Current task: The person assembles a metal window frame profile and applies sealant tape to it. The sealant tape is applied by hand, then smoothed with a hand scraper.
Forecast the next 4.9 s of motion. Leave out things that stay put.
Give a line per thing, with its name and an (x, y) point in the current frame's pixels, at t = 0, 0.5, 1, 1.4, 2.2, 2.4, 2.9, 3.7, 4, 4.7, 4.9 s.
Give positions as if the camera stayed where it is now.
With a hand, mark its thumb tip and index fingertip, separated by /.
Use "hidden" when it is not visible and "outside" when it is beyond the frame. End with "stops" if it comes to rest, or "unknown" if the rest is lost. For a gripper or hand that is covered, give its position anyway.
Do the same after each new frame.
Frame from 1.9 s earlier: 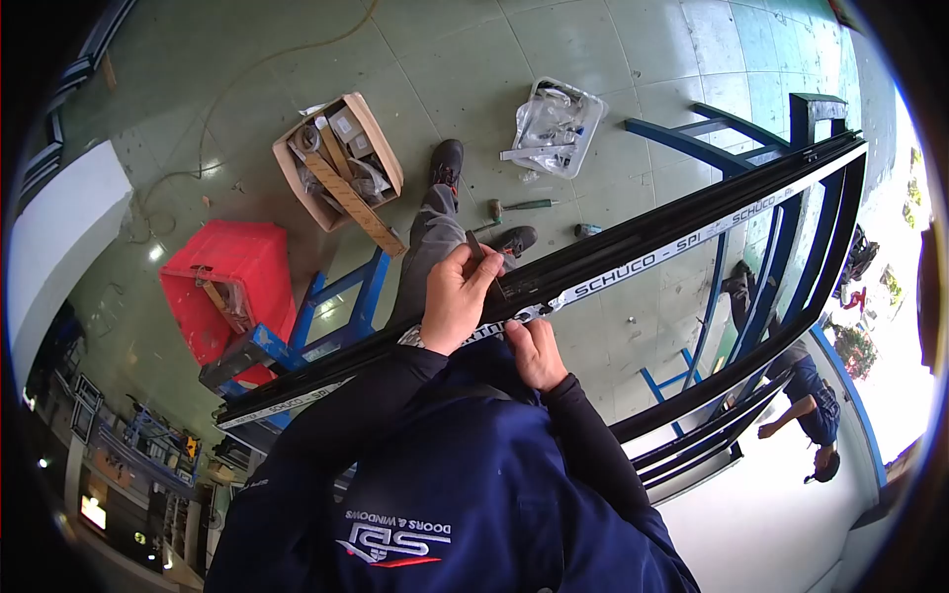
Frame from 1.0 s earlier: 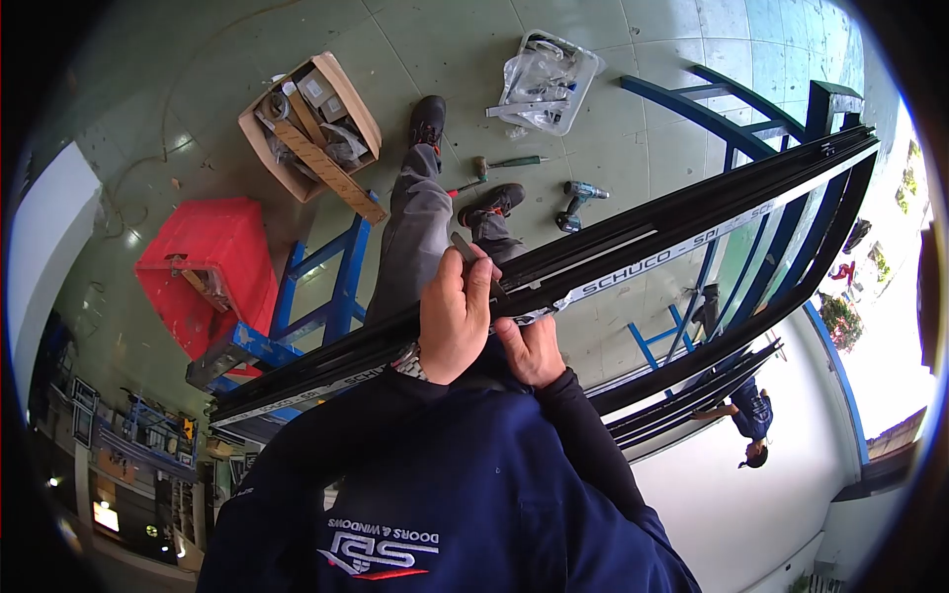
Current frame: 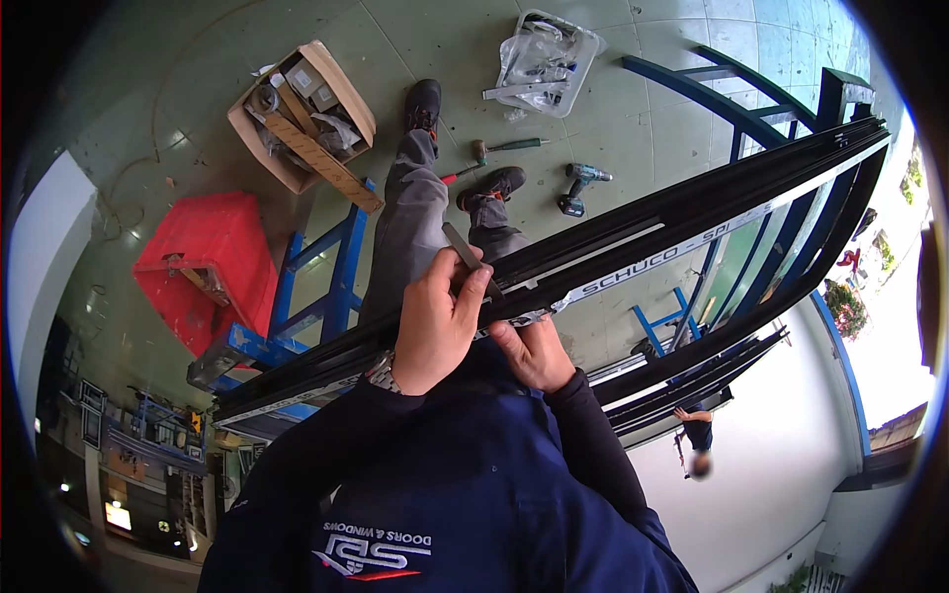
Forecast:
black metal window sash with white lettered tape: (541, 301) (541, 301) (541, 301) (538, 307) (532, 300) (533, 286) (520, 284) (522, 298) (529, 311) (521, 303) (520, 301)
flat metal file with dark green handle: (483, 276) (482, 276) (486, 272) (513, 276) (522, 331) (510, 331) (506, 320) (512, 304) hidden hidden hidden
left hand: (483, 268)/(479, 258) (485, 264)/(479, 262) (496, 290)/(482, 299) (520, 325)/(496, 302) (518, 292)/(503, 291) (530, 284)/(504, 272) (524, 300)/(480, 267) (468, 269)/(468, 255) (493, 268)/(491, 274) (499, 274)/(482, 275) (496, 263)/(486, 273)
right hand: (492, 328)/(487, 304) (491, 328)/(489, 305) (489, 332)/(487, 318) (488, 341)/(505, 302) (525, 349)/(521, 347) (517, 346)/(514, 344) (507, 338)/(510, 331) (518, 330)/(500, 312) (509, 341)/(500, 326) (490, 318)/(499, 315) (491, 323)/(501, 319)

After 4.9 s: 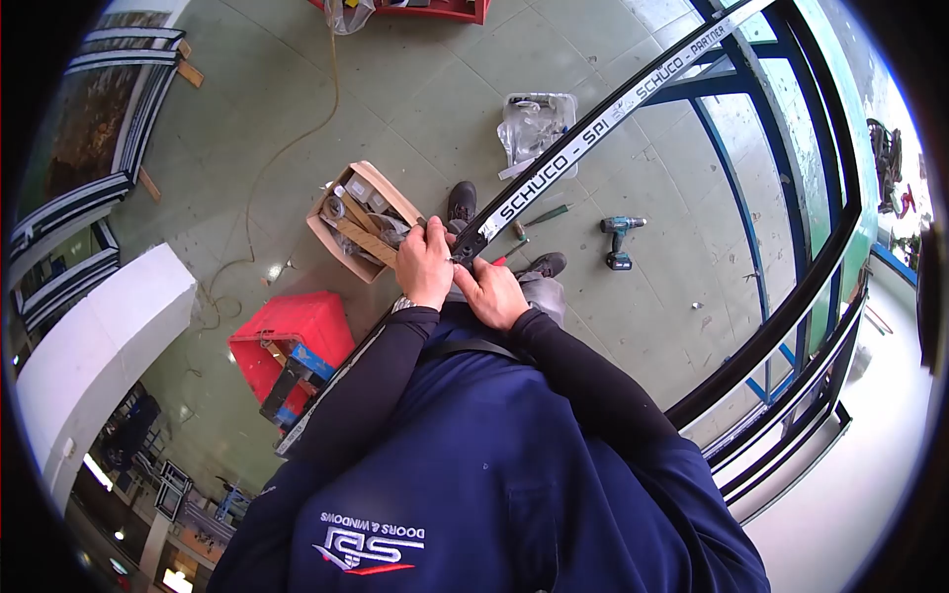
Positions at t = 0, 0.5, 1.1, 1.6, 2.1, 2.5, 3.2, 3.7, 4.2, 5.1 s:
black metal window sash with white lettered tape: (467, 245) (469, 246) (473, 245) (472, 244) (468, 243) (470, 238) (452, 229) (440, 243) (454, 251) (445, 251)
flat metal file with dark green handle: hidden hidden hidden hidden (483, 269) (627, 309) (583, 248) (502, 238) (504, 245) (489, 282)
left hand: (436, 215)/(445, 237) (421, 208)/(437, 227) (442, 217)/(432, 225) (434, 214)/(434, 226) (409, 214)/(423, 229) (448, 220)/(455, 251) (428, 226)/(422, 224) (454, 265)/(438, 242) (462, 262)/(442, 262) (470, 256)/(453, 244)
right hand: (453, 269)/(478, 284) (455, 266)/(478, 283) (458, 266)/(478, 280) (460, 265)/(482, 281) (470, 295)/(504, 283) (616, 324)/(626, 325) (583, 257)/(592, 253) (508, 243)/(508, 238) (506, 250)/(507, 244) (496, 287)/(496, 281)

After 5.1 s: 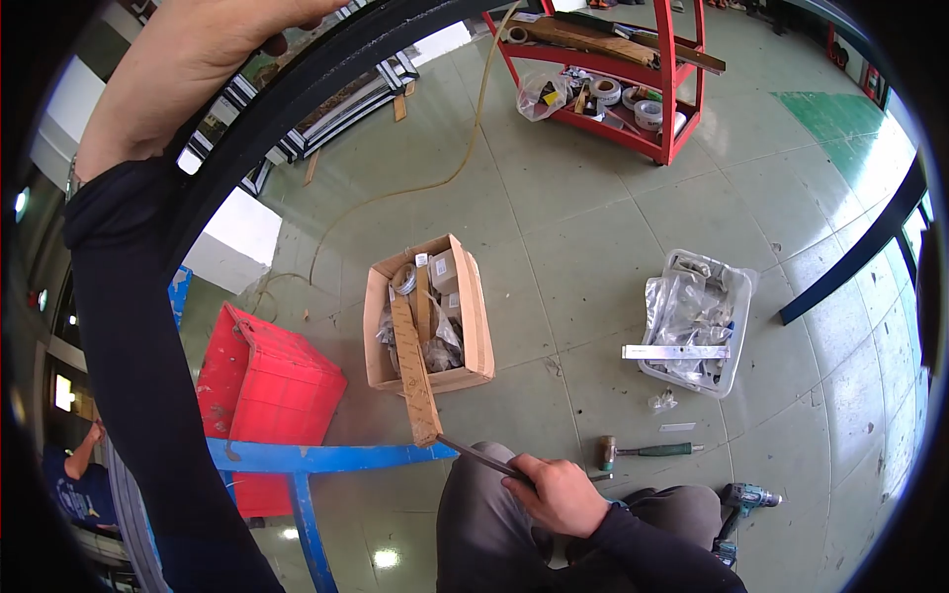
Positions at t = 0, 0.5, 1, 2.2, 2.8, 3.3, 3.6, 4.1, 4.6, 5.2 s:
black metal window sash with white lettered tape: (348, 12) outside outside outside outside outside outside outside outside outside
flat metal file with dark green handle: (501, 467) (563, 414) (557, 430) (560, 429) (570, 432) (565, 424) (560, 427) (560, 425) (612, 408) (670, 512)
left hand: outside outside outside outside outside/(302, 12) outside outside outside outside outside
right hand: (508, 484)/(517, 475) (557, 428)/(571, 427) (558, 449)/(571, 442) (565, 452)/(579, 441) (571, 453)/(585, 439) (575, 441)/(581, 431) (574, 447)/(579, 438) (575, 442)/(579, 433) (604, 434)/(612, 401) outside/(719, 495)

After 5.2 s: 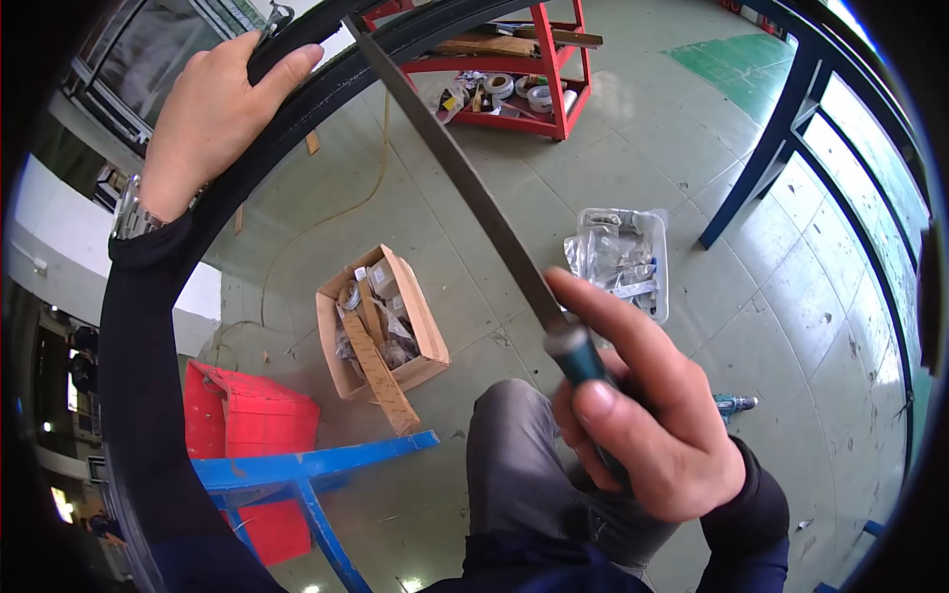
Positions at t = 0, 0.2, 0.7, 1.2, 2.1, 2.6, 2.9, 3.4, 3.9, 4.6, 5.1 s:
black metal window sash with white lettered tape: (311, 27) (314, 26) (326, 27) (332, 32) (372, 57) (374, 63) (370, 60) (368, 62) (370, 62) (374, 58) (375, 51)
flat metal file with dark green handle: (526, 276) (473, 216) (439, 134) (339, 60) (457, 120) (342, 105) (362, 76) (409, 107) (362, 85) (381, 65) (368, 58)
left hand: (309, 53)/(272, 67) (308, 50)/(269, 68) (301, 60)/(272, 39) (296, 54)/(280, 19) (284, 74)/(242, 43) stops
right hand: (588, 395)/(569, 276) (523, 302)/(498, 205) (505, 262)/(498, 125) (460, 168)/(410, 102) (423, 126)/(423, 103) (395, 209)/(377, 152) (425, 159)/(407, 137) (400, 105)/(390, 101) (418, 184)/(427, 163) (441, 137)/(442, 138) (391, 121)/(384, 105)

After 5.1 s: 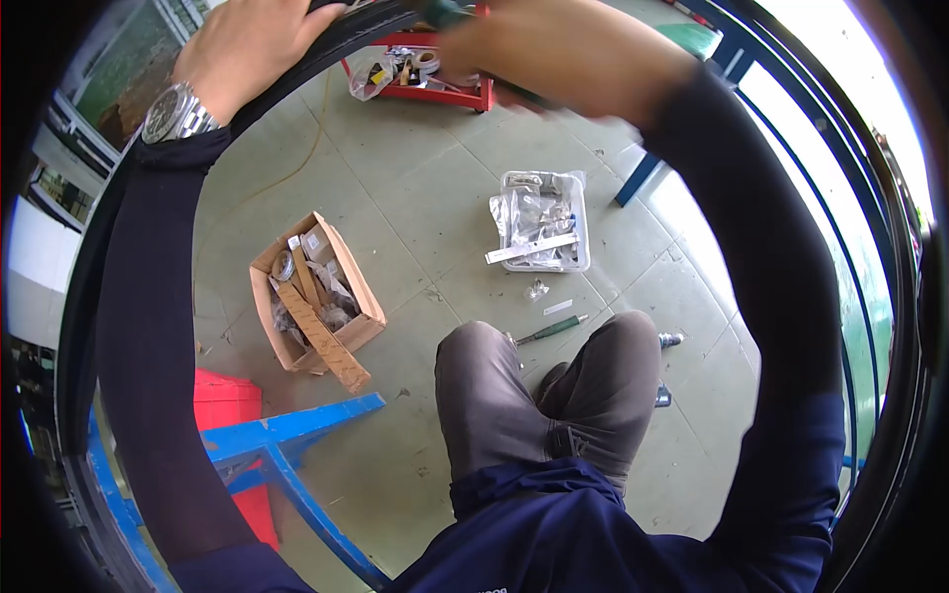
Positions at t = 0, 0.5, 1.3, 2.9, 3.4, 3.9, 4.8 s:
black metal window sash with white lettered tape: (359, 15) (358, 14) (351, 23) hidden hidden (342, 32) (342, 32)
flat metal file with dark green handle: (433, 10) (445, 54) (477, 57) hidden (606, 328) hidden hidden
small clear plastic bag of hardware: (537, 291) (537, 291) (537, 291) (537, 291) (545, 266) (555, 233) (523, 261)

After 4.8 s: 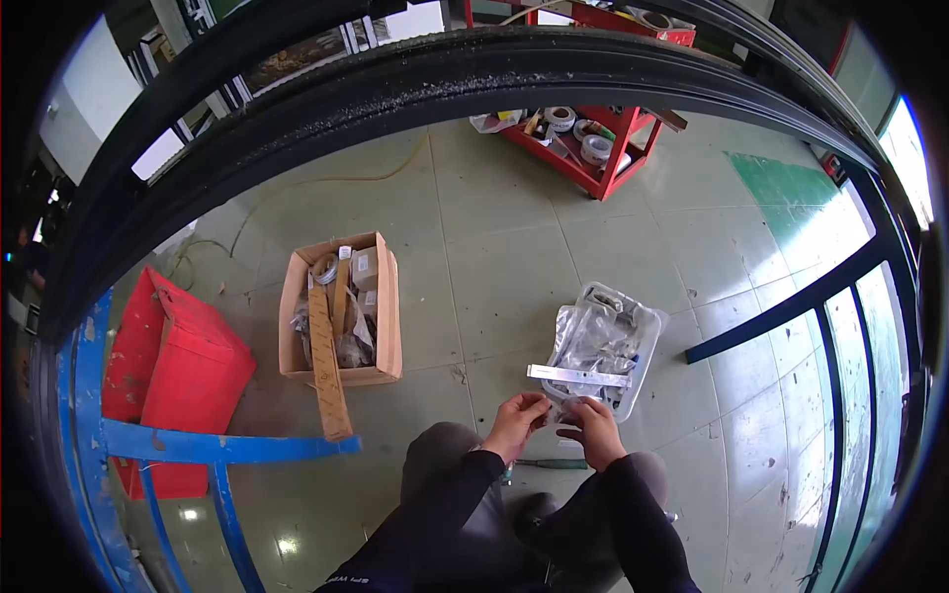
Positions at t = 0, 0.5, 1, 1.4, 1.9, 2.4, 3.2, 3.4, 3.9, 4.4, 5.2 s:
small clear plastic bag of hardware: (559, 414) (549, 412) (565, 408) (557, 409) (554, 406) (544, 402) (546, 403) (553, 404) (529, 385) (555, 399) (506, 401)
left hand: (543, 400)/(542, 397) (540, 403)/(541, 399) (548, 402)/(552, 399) (545, 401)/(552, 401) (543, 399)/(548, 397) (539, 397)/(539, 395) (542, 401)/(531, 404) (549, 403)/(536, 404) (519, 394)/(517, 390) (447, 407)/(444, 401) (467, 551)/(472, 554)
right hand: (572, 409)/(565, 402) (554, 411)/(549, 402) (567, 405)/(568, 397) (565, 412)/(569, 403) (565, 407)/(563, 397) (554, 405)/(553, 398) (551, 412)/(555, 405) (559, 404)/(561, 399) (565, 384)/(565, 388) (565, 393)/(561, 396) (506, 409)/(512, 407)

